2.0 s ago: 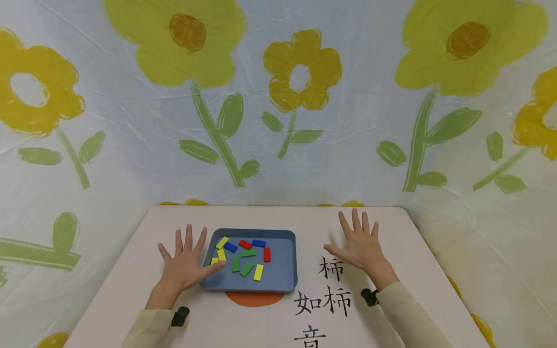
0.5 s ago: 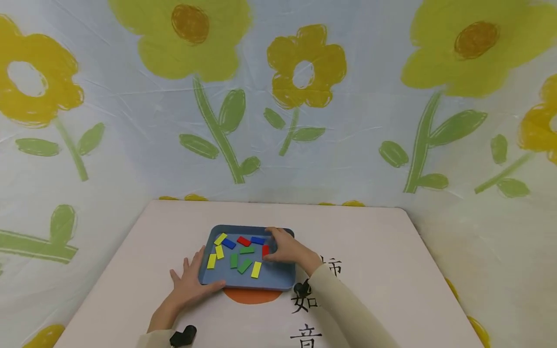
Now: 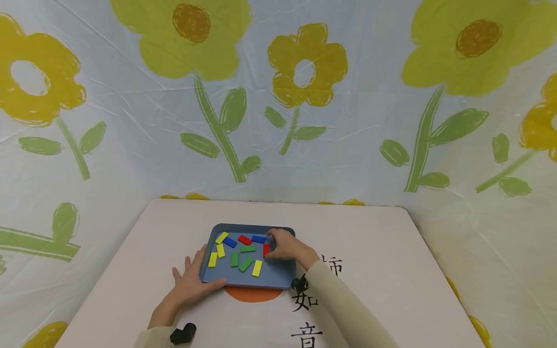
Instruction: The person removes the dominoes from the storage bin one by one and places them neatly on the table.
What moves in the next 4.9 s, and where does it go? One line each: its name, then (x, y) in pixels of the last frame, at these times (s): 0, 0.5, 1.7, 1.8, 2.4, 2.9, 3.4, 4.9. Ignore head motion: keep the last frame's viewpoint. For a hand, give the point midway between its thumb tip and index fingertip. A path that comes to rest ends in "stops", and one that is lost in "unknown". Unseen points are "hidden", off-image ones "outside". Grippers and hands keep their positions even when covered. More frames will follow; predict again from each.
red domino: (266, 250) (266, 250) (281, 234) (287, 231) (308, 235) (310, 241) stops
right hand: (265, 247) (267, 251) (282, 238) (288, 234) (310, 237) (312, 244) (310, 244) (251, 245)

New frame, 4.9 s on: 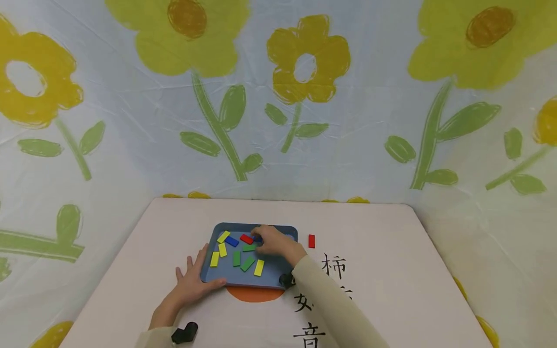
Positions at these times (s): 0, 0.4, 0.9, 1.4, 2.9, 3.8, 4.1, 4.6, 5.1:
green domino: (249, 247) (249, 248) (252, 252) (251, 251) (289, 235) (320, 241) stops
right hand: (253, 245) (252, 250) (254, 255) (249, 253) (286, 236) (318, 244) (318, 243) (317, 244) (311, 235)

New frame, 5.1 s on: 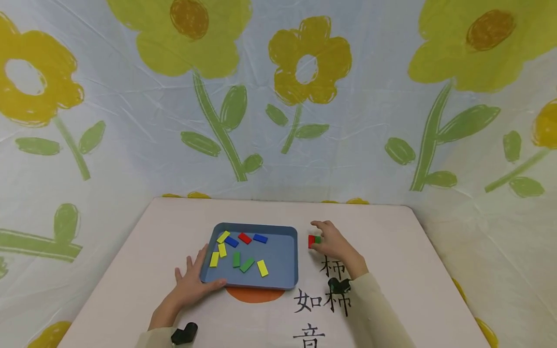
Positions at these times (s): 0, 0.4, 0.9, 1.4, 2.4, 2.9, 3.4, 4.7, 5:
yellow domino: (262, 268) (262, 268) (262, 268) (261, 266) (263, 263) (257, 254) (257, 254) (278, 246) (294, 242)
right hand: (311, 236) (288, 234) (258, 255) (255, 272) (257, 258) (251, 249) (257, 254) (276, 249) (292, 245)

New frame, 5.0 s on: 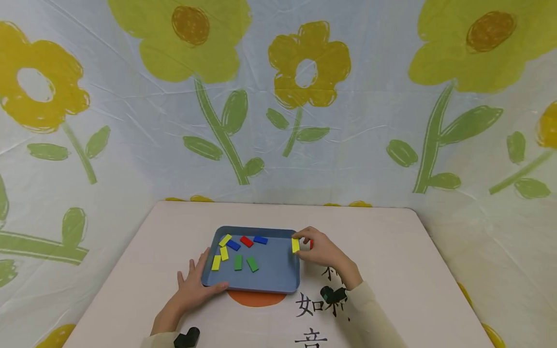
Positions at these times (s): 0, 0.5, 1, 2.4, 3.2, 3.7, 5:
yellow domino: (295, 245) (314, 241) (328, 244) stops
right hand: (294, 248) (313, 244) (327, 248) (326, 245) (290, 233) (263, 248) (250, 264)

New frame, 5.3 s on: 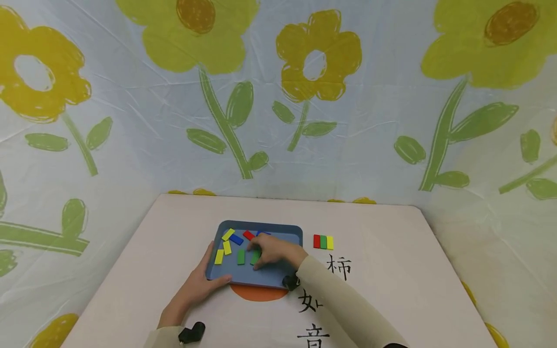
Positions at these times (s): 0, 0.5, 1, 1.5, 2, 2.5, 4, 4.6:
green domino: (255, 257) (257, 253) (254, 259) (255, 260) (254, 261) (252, 261) (293, 228) (324, 229)
right hand: (250, 261) (255, 255) (251, 258) (254, 259) (252, 262) (251, 264) (292, 231) (323, 231)

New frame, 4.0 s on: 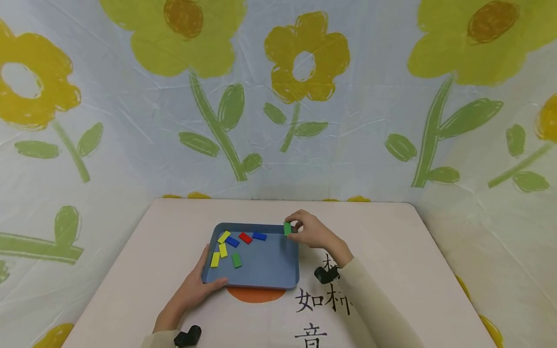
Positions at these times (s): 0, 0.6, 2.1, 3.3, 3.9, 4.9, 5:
green domino: (287, 228) (318, 228) (333, 242) stops
right hand: (286, 231) (318, 230) (333, 245) (336, 238) (309, 226) (263, 243) (262, 245)

